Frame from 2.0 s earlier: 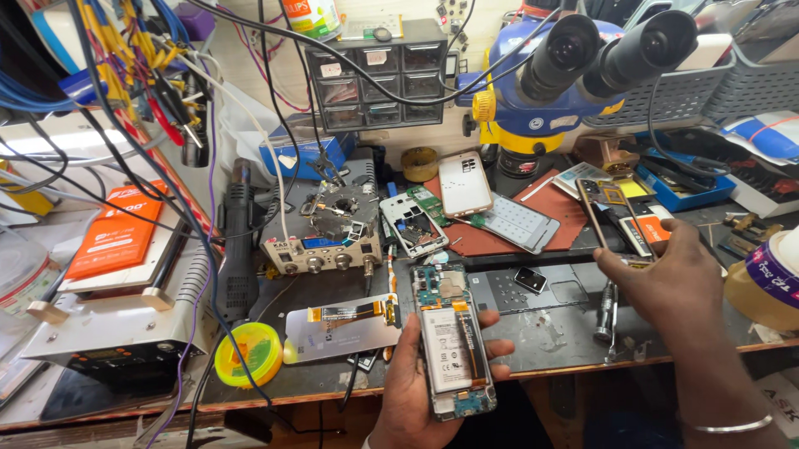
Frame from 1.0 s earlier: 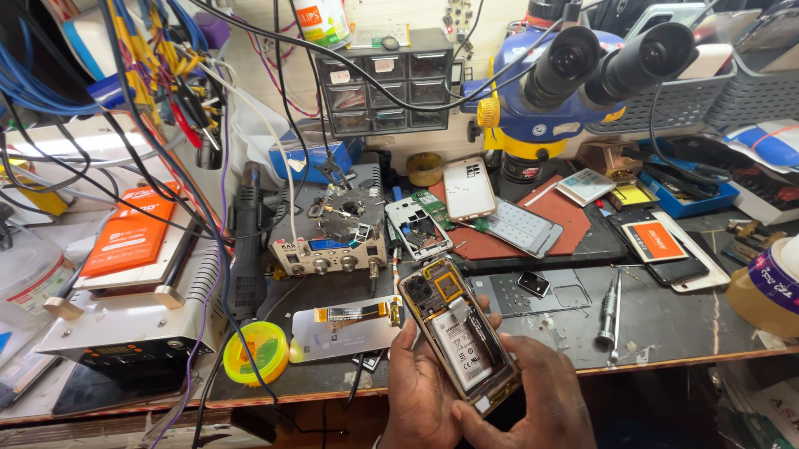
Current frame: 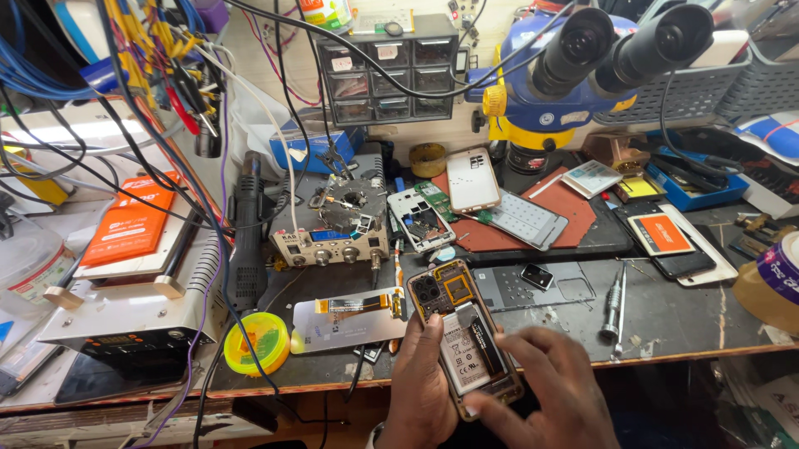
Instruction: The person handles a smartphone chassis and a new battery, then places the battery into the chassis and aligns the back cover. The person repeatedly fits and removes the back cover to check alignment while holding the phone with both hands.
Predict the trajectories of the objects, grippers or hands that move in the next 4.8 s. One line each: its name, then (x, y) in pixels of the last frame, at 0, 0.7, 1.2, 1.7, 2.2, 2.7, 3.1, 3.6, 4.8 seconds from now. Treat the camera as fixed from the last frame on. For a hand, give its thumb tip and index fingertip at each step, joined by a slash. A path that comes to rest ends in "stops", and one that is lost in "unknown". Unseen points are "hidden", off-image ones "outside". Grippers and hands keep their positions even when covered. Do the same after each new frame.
open smartphone chassis with battery: (464, 342) (471, 360) (472, 366) (474, 368) (480, 368) (480, 366) (496, 384) (484, 376) (486, 384)
gold phone back frame: (464, 338) (467, 348) (470, 353) (471, 354) (477, 355) (480, 363) (496, 378) (484, 373) (486, 381)
left hand: (432, 318)/(447, 295) (457, 340)/(461, 303) (461, 342)/(467, 305) (463, 337)/(466, 304) (471, 336)/(476, 313) (438, 317)/(474, 315) (472, 328)/(486, 348) (455, 321)/(481, 331) (459, 322)/(489, 337)
right hand: (474, 405)/(507, 342) (488, 368)/(458, 319) (491, 371)/(463, 320) (493, 364)/(465, 324) (501, 356)/(466, 318) (505, 299)/(487, 310) (468, 304)/(480, 315) (519, 311)/(514, 329) (525, 317)/(517, 336)

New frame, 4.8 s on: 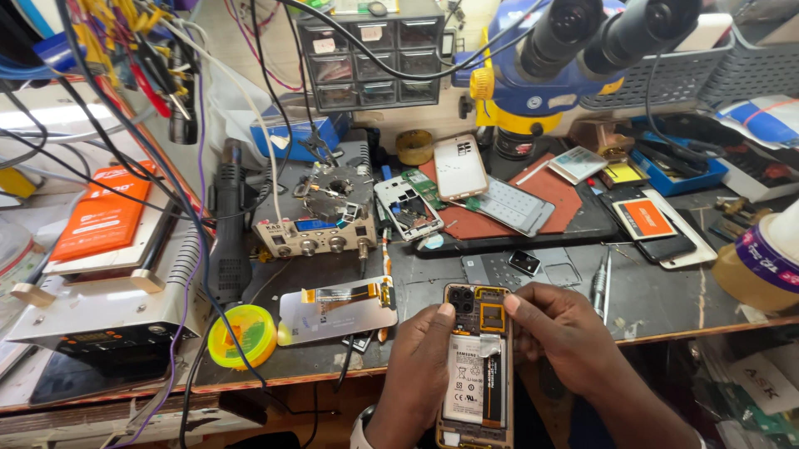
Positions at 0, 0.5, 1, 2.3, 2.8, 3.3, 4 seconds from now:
open smartphone chassis with battery: (476, 369) (480, 370) (487, 374) (468, 329) (521, 337) (533, 355) (544, 355)
gold phone back frame: (476, 367) (480, 366) (487, 370) (467, 324) (517, 340) (529, 360) (540, 360)
left hand: (448, 309)/(478, 323) (456, 311)/(482, 326) (464, 316)/(485, 337) (435, 301)/(456, 306) (484, 333)/(456, 270) (488, 331)/(499, 308) (505, 322)/(515, 303)
right hand: (513, 302)/(505, 321) (510, 296)/(497, 308) (503, 293)/(496, 300) (456, 390)/(471, 293) (562, 331)/(488, 314) (543, 325)/(478, 327) (558, 324)/(487, 327)

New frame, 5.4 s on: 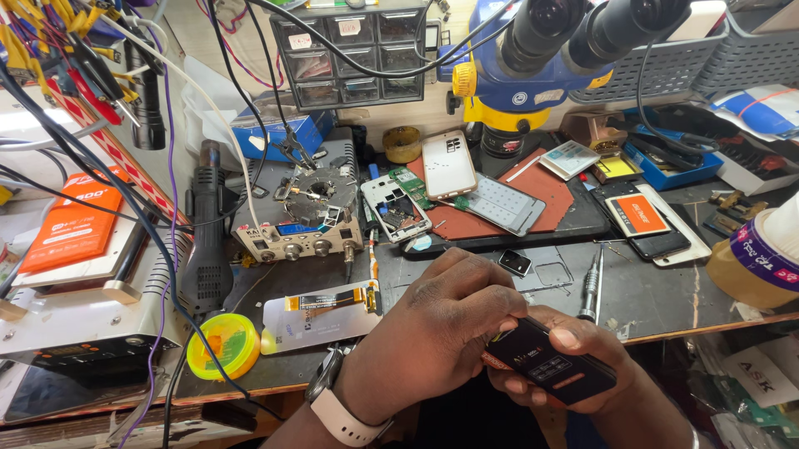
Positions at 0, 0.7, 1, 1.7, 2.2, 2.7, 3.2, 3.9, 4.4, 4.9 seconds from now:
open smartphone chassis with battery: (547, 362) (541, 357) (513, 314) (450, 330) (454, 335) (454, 333) (456, 333) (441, 314) (431, 315) (438, 310)
gold phone back frame: (543, 367) (538, 362) (518, 312) (451, 328) (454, 331) (454, 329) (456, 329) (448, 308) (448, 300) (565, 263)
left hand: (506, 334)/(520, 308) (508, 326)/(514, 304) (479, 311)/(425, 251) (413, 306)/(465, 294) (422, 303)/(476, 300) (423, 301)/(469, 308) (426, 301)/(473, 304) (407, 294)/(451, 277) (395, 292)/(452, 275) (393, 284)/(441, 266)
right hand: (565, 327)/(493, 340) (559, 326)/(492, 330) (551, 314)/(481, 292) (477, 331)/(474, 303) (455, 305)/(457, 285) (454, 302)/(455, 280) (458, 302)/(460, 287) (456, 380)/(482, 304) (468, 365)/(484, 305) (610, 282)/(643, 253)

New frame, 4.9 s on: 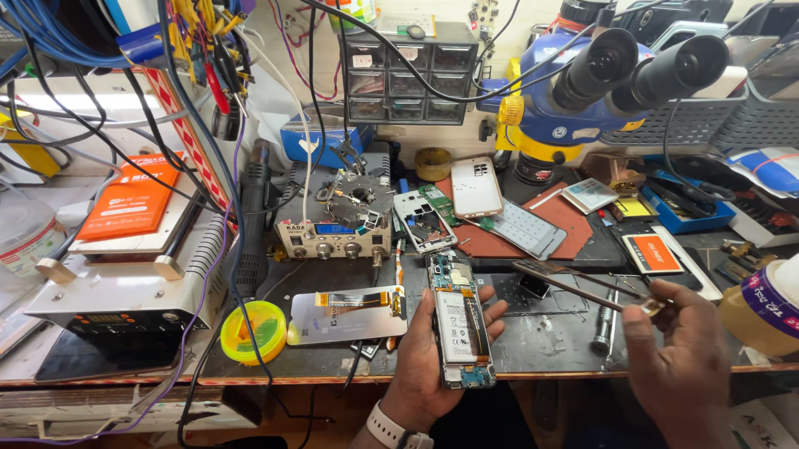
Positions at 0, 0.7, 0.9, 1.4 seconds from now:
open smartphone chassis with battery: (459, 321) (464, 323) (471, 325) (513, 323)
gold phone back frame: (584, 289) (630, 273) stops
left hand: (420, 291)/(464, 280) (434, 299)/(475, 285) (449, 311)/(468, 275) (497, 324)/(455, 264)
right hand: (628, 310)/(660, 287) (555, 333)/(577, 291) (479, 350)/(484, 292) (546, 311)/(497, 298)

